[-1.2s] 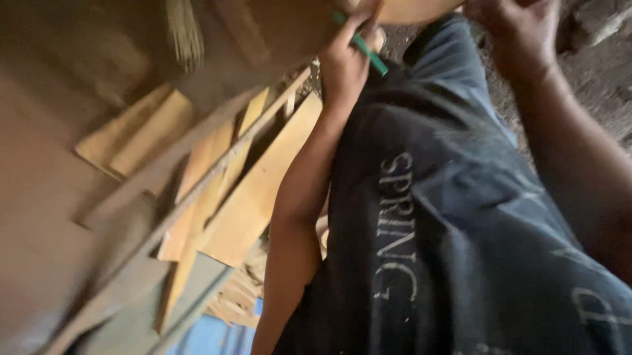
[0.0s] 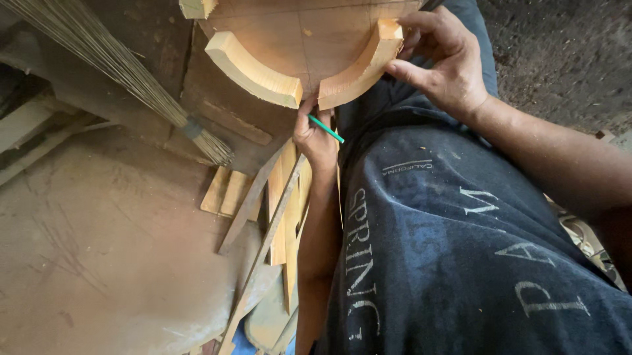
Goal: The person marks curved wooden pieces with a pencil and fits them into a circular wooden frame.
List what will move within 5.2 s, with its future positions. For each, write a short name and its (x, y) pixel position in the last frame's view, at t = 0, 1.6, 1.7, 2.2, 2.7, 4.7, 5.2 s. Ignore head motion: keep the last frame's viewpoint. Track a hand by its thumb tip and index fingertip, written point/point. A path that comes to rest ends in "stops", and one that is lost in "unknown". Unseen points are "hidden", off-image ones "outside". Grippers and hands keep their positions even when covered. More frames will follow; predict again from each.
green pencil: (325, 127) (313, 121) (314, 123) (315, 121) (314, 122) hidden (376, 22)
curved wooden piece: (365, 71) (341, 67) (348, 69) (353, 71) (350, 71) (380, 40) (380, 40)
left hand: (326, 102)/(320, 92) (317, 100)/(312, 94) (318, 100)/(312, 95) (320, 102)/(314, 96) (321, 103)/(313, 95) (346, 2)/(344, 10) outside/(351, 4)
right hand: (389, 69)/(401, 28) (394, 35)/(389, 38) (394, 35)/(396, 37) (404, 37)/(402, 40) (416, 41)/(409, 45) unknown

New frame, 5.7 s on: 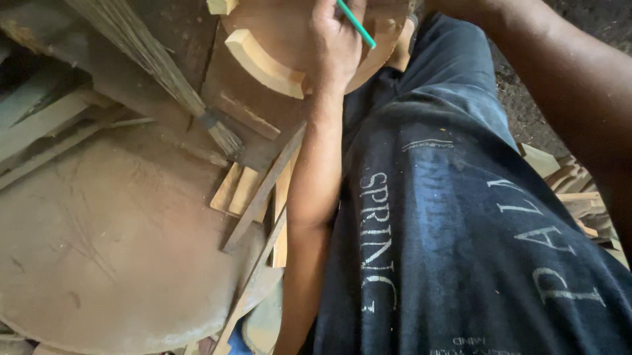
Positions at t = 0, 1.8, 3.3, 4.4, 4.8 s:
green pencil: (354, 22) (328, 145) (298, 162) (335, 110) (320, 144)
curved wooden piece: (380, 49) (380, 49) (380, 49) (370, 53) (365, 79)
left hand: outside/(352, 0) (327, 133)/(320, 127) (307, 141)/(305, 138) (359, 101)/(344, 80) (329, 123)/(342, 104)
right hand: outside (380, 66)/(362, 52) (438, 73)/(446, 63) (402, 109)/(398, 87) (367, 148)/(362, 133)

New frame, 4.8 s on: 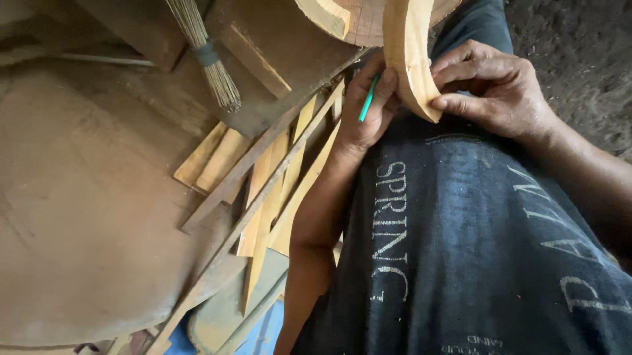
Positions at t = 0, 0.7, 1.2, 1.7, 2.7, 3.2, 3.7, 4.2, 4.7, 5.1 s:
green pencil: (368, 99) (353, 97) (367, 63) (364, 63) (363, 69) (352, 74) (351, 75) (346, 97) (326, 103) (442, 32)
curved wooden piece: (408, 49) (423, 41) (450, 5) outside (448, 17) (414, 32) (409, 33) (401, 25) (401, 25) (417, 24)
left hand: (389, 73)/(406, 54) (380, 82)/(368, 63) (390, 47)/(366, 32) (380, 42)/(368, 35) (379, 51)/(369, 40) (366, 60)/(357, 45) (361, 58)/(356, 53) (352, 76)/(347, 69) (342, 85)/(335, 73) (455, 22)/(430, 21)
right hand: (438, 105)/(436, 86) (462, 29)/(450, 26) (511, 4)/outside outside outside outside outside (512, 6)/outside unknown

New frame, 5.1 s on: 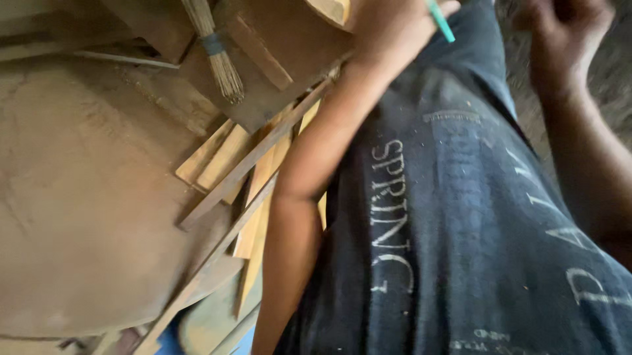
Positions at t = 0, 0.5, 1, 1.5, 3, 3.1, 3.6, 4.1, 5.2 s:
green pencil: (439, 20) (356, 72) (372, 49) (371, 52) (358, 61) (353, 74) hidden hidden (389, 35)
curved wooden piece: (416, 17) (437, 14) outside (444, 4) (427, 6) stops
left hand: (452, 10)/(428, 9) (392, 58)/(370, 38) (389, 29)/(373, 21) (383, 32)/(372, 28) (372, 47)/(364, 40) (365, 58)/(359, 51) (364, 105)/(367, 101) (367, 100)/(369, 94) (406, 13)/outside
right hand: (538, 8)/(531, 17) (469, 4)/outside outside outside outside outside (571, 14)/(569, 9) (529, 21)/(530, 11) outside

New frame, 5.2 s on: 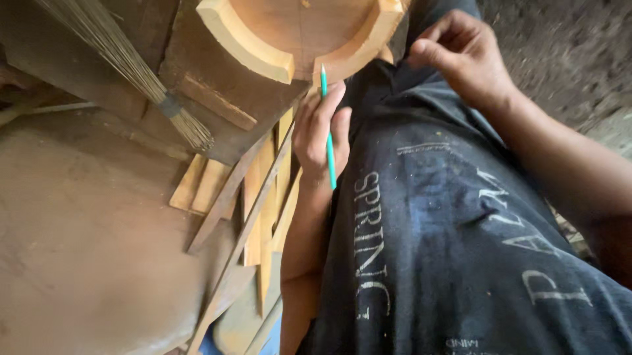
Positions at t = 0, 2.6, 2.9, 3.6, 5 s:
green pencil: (328, 128) (380, 97) (321, 142) (343, 140) (307, 149)
curved wooden piece: (363, 47) (363, 47) (363, 47) (358, 59) (354, 65)
left hand: (340, 104)/(336, 88) (369, 36)/(382, 44) (300, 138)/(309, 111) (329, 98)/(339, 100) (295, 118)/(307, 119)

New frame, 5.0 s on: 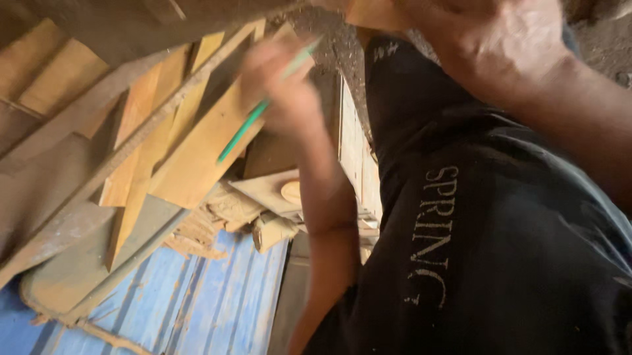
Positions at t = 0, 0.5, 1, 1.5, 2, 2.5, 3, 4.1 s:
green pencil: (267, 102) (383, 152) (337, 111) (289, 68) (185, 22) outside outside (242, 70)
curved wooden piece: (377, 13) (421, 1) stops
left hand: (265, 48)/(281, 57) (393, 120)/(394, 105) (347, 96)/(343, 89) (293, 57)/(294, 49) (215, 24)/(230, 35) outside outside (251, 23)/(243, 9)
right hand: outside (489, 93)/(488, 58) outside (573, 25)/(566, 31) (500, 75)/(502, 71) (446, 107)/(448, 99) (481, 56)/(482, 60) (383, 79)/(386, 46)

